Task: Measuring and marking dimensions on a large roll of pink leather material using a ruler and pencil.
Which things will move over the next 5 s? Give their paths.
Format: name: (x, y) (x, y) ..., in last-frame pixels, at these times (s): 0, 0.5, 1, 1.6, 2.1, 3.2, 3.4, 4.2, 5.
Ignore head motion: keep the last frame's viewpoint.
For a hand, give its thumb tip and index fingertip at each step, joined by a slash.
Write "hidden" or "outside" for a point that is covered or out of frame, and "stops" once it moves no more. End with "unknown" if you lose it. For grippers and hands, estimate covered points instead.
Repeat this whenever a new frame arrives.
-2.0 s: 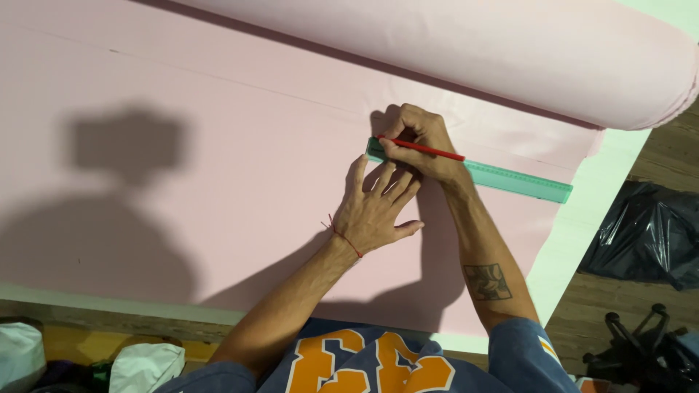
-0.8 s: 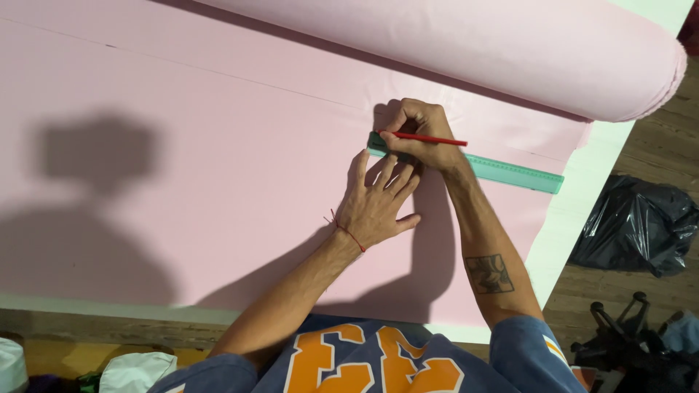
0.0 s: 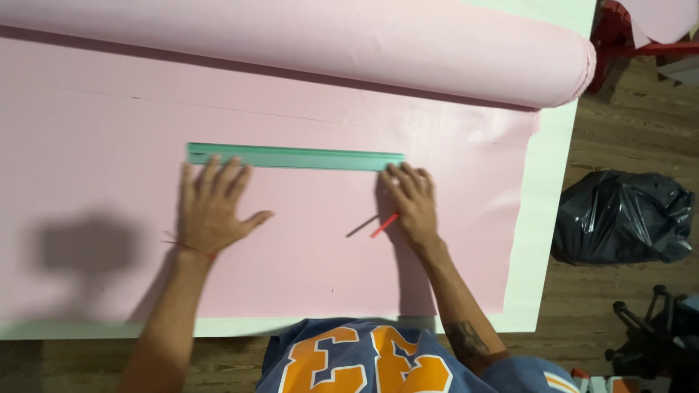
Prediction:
green plastic ruler: (296, 158) (269, 143) (276, 138) (270, 137) (274, 134) (299, 137) (300, 138) (276, 152) (446, 164)
red pencil: (389, 222) (366, 213) (366, 214) (370, 213) (377, 203) (238, 111) (242, 113) (381, 240) (501, 214)
left hand: (271, 210)/(249, 165) (236, 196)/(220, 152) (243, 193)/(224, 144) (236, 197)/(217, 146) (246, 194)/(223, 141) (263, 196)/(256, 155) (265, 198)/(254, 157) (246, 208)/(226, 160) (416, 218)/(402, 172)
right hand: (384, 190)/(377, 172) (367, 182)/(358, 160) (365, 183)/(364, 160) (368, 181)/(362, 159) (374, 175)/(363, 155) (203, 116)/(215, 111) (203, 113)/(213, 110) (389, 207)/(378, 187) (510, 189)/(508, 171)

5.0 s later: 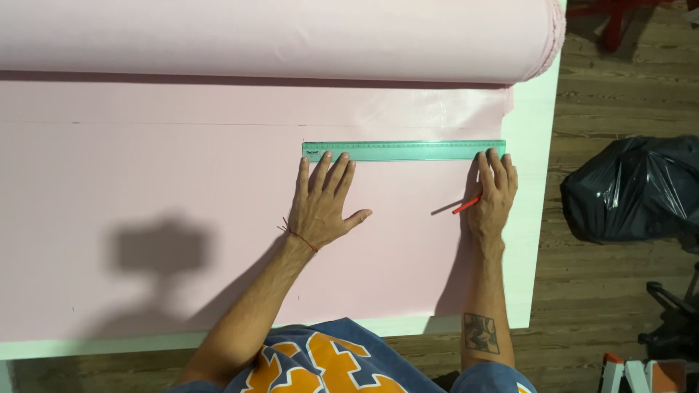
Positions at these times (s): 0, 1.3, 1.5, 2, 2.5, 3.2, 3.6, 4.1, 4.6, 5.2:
green plastic ruler: (404, 151) (310, 154) (330, 148) (328, 146) (333, 147) (341, 148) stops
red pencil: (472, 202) (382, 205) (328, 206) (304, 205) (308, 206) (318, 205) (280, 135) (288, 130) stops
left hand: (372, 211)/(353, 162) (273, 219)/(254, 169) (293, 212)/(277, 162) stops
right hand: (481, 174)/(478, 153) (383, 165)/(383, 156) (328, 172)/(323, 150) (310, 165)/(292, 148) (312, 167)/(301, 150) (318, 168)/(313, 148) (250, 142)/(257, 133) (256, 139)/(268, 135) stops

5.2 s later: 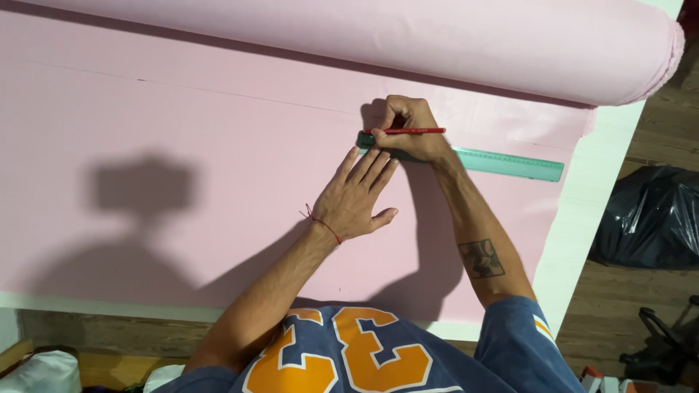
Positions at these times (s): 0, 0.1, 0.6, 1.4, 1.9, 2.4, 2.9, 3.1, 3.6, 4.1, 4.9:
green plastic ruler: (461, 158) (461, 159) (347, 153) (292, 119) (293, 116) (297, 120) (320, 112) (312, 108) (296, 107) stops
red pencil: (407, 131) (414, 124) (446, 200) (398, 186) (396, 183) (403, 190) (253, 88) (246, 78) (247, 81) (262, 79) (312, 119)
left hand: (394, 211)/(393, 161) (394, 211)/(393, 161) (298, 208)/(279, 156) (237, 181)/(220, 120) (237, 177)/(219, 115) (240, 181)/(224, 119) (252, 174)/(238, 120) (247, 176)/(239, 117) (244, 172)/(234, 115) (245, 172)/(235, 116) (243, 171)/(227, 107)
right hand: (373, 136)/(384, 131) (375, 125)/(388, 122) (440, 168)/(443, 155) (399, 156)/(392, 140) (397, 154)/(394, 134) (395, 156)/(398, 138) (213, 87)/(225, 78) (204, 81)/(218, 75) (213, 85)/(226, 81) (222, 61)/(224, 51) (272, 118)/(280, 91)

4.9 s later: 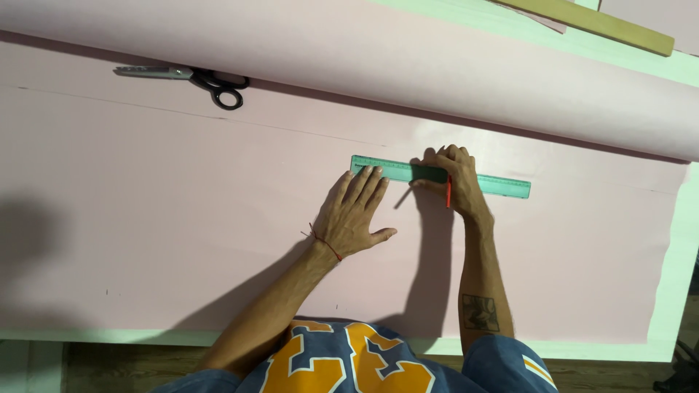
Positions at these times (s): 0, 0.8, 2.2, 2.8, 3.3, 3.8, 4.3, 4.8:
green plastic ruler: (441, 177) (441, 176) (443, 175) (442, 178) (447, 176) (340, 179) (232, 159) (229, 148)
red pencil: (449, 187) (457, 165) (400, 149) (397, 152) (404, 139) (418, 213) (326, 217) (324, 218)
left hand: (394, 232)/(385, 180) (394, 233)/(385, 182) (394, 230)/(385, 180) (391, 232)/(382, 183) (393, 234)/(385, 183) (303, 216)/(281, 187) (179, 204)/(157, 165) (182, 190)/(157, 149)
right hand: (412, 186)/(417, 165) (455, 140)/(427, 133) (364, 152)/(373, 149) (363, 158)/(372, 154) (368, 147)/(375, 143) (421, 196)/(410, 184) (339, 191)/(322, 169) (334, 185)/(318, 167)

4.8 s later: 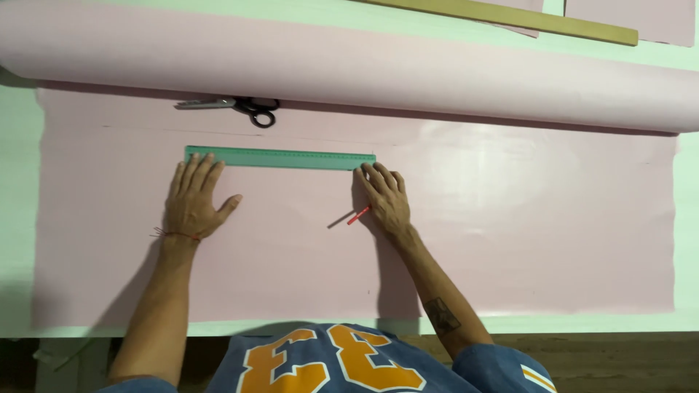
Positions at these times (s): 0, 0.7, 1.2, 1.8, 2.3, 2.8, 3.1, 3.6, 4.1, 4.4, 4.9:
green plastic ruler: (281, 158) (280, 161) (285, 159) (296, 160) (297, 163) (290, 159) (290, 159) (285, 157) stops
red pencil: (363, 213) (360, 218) (366, 215) (342, 153) (243, 136) (237, 133) (238, 134) (263, 137) (308, 170) stops
left hand: (241, 197)/(221, 163) (240, 198)/(226, 164) (242, 198)/(227, 163) (255, 210)/(240, 168) (250, 219)/(245, 179) (245, 216)/(241, 175) (244, 217)/(240, 176) (245, 213)/(235, 175) (244, 207)/(230, 166) stops
right hand: (369, 184)/(355, 169) (367, 187)/(356, 173) (371, 188)/(359, 171) (313, 134)/(315, 133) (212, 149)/(220, 142) (201, 144)/(210, 139) (205, 146)/(214, 140) (237, 121)/(231, 112) (278, 170)/(280, 150) (277, 169)/(282, 148) (282, 167)/(286, 149)

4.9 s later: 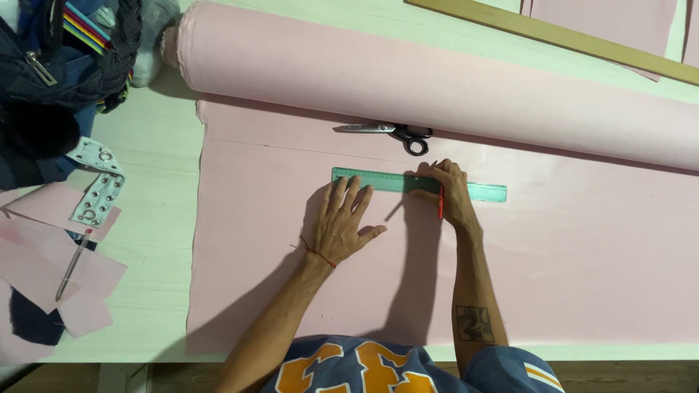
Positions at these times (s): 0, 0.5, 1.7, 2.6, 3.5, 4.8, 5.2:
red pencil: (441, 199) (441, 200) (441, 198) (474, 206) (491, 251) (562, 293) (556, 286)
right hand: (410, 194)/(414, 176) (408, 196)/(412, 175) (410, 194)/(414, 176) (469, 168)/(438, 162) (510, 238)/(490, 225) (588, 293)/(576, 270) (582, 286)/(569, 264)

